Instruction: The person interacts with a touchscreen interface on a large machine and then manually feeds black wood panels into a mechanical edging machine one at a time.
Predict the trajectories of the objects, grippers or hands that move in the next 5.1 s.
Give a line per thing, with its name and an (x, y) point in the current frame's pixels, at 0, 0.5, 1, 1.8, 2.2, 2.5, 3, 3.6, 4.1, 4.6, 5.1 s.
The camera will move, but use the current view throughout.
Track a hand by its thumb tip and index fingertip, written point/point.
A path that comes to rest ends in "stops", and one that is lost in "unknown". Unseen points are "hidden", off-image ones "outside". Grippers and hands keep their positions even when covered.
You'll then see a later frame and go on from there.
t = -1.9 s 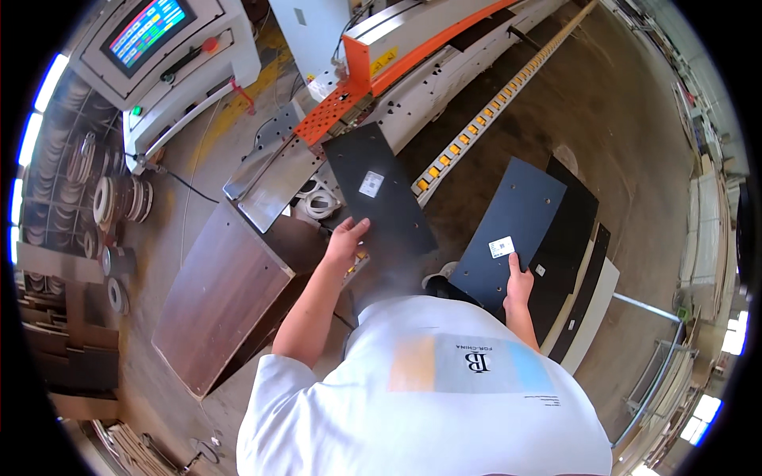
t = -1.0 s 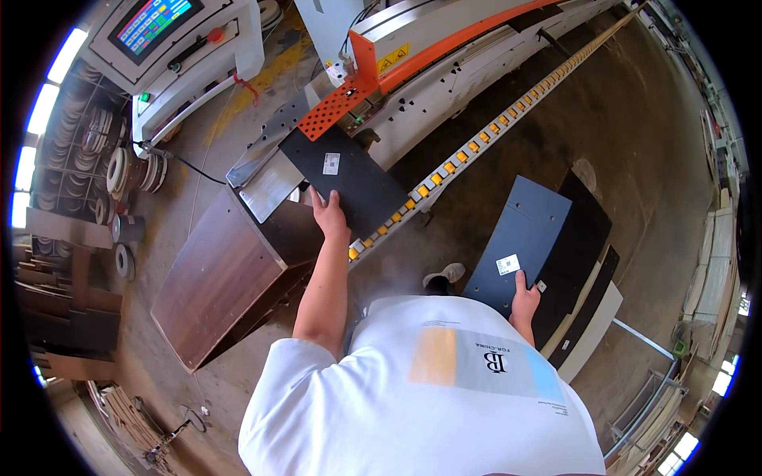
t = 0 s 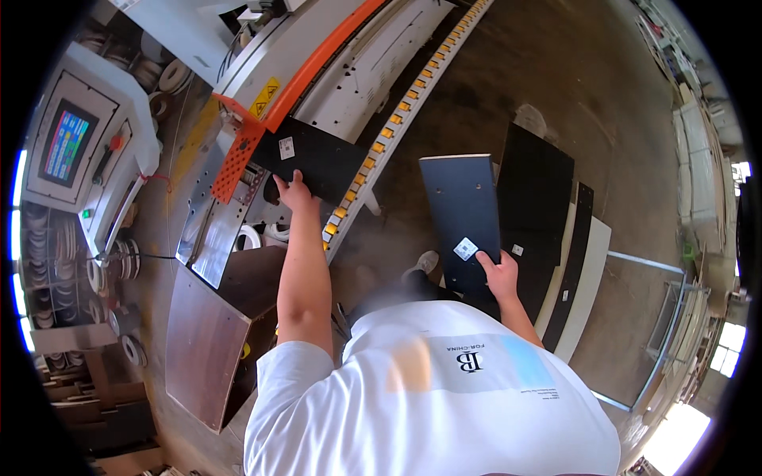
small black panel with white label: (312, 158) (297, 134) (297, 134) (297, 134) (297, 134) (297, 134) (297, 134) hidden hidden hidden hidden
small blue-black panel with white label: (462, 220) (442, 211) (274, 299) (208, 303) (213, 286) (227, 263) (273, 212) (351, 144) outside stops
medium black panel with white label: (525, 248) (525, 248) (525, 248) (525, 248) (525, 248) (525, 248) (525, 248) (525, 248) (525, 248) (525, 248) (501, 246)
left hand: (302, 168)/(283, 167) (402, 230)/(408, 221) (306, 240)/(315, 247) (275, 242)/(254, 241) (276, 236)/(253, 235) (280, 224)/(259, 221) (293, 200)/(271, 200) (299, 158)/(278, 160) (342, 172)/(323, 166) (341, 175)/(320, 170) (347, 175)/(329, 171)
right hand: (481, 253)/(487, 251) (457, 240)/(456, 242) (412, 264)/(413, 257) (442, 278)/(442, 278) (459, 287)/(460, 287) (463, 292)/(464, 291) (471, 291)/(471, 291) (468, 304)/(468, 305) (474, 293)/(473, 298) (488, 266)/(487, 280) (467, 275)/(451, 273)

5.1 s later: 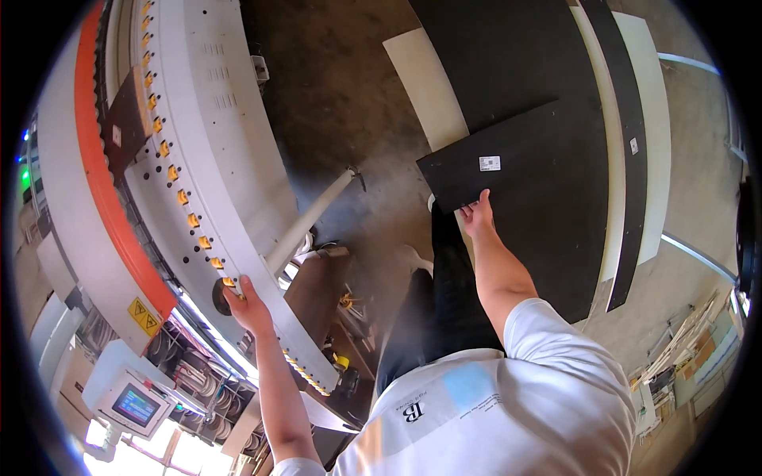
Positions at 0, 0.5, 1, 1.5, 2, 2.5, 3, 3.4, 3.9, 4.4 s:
medium black panel with white label: (498, 157) (541, 214) (317, 283) (257, 374) (249, 372) (221, 343) (185, 292) stops
large long black panel with white label: (548, 178) (548, 178) (548, 178) (548, 178) (548, 178) (548, 178) (548, 178) (548, 178) (548, 178) (550, 198)
left hand: (242, 278)/(233, 279) (259, 263)/(244, 260) (286, 315)/(286, 294) (271, 335)/(261, 325) (261, 327)/(256, 324) (234, 299)/(228, 299) (216, 274)/(207, 266) (364, 272)/(367, 259) (432, 281)/(430, 272) (475, 193)/(466, 192)
right hand: (488, 188)/(470, 192) (560, 234)/(546, 238) (409, 257)/(440, 246) (296, 309)/(303, 294) (418, 268)/(420, 254) (488, 239)/(489, 232) (502, 273)/(503, 266) (494, 319)/(492, 313) (506, 301)/(501, 298) (515, 275)/(503, 270)

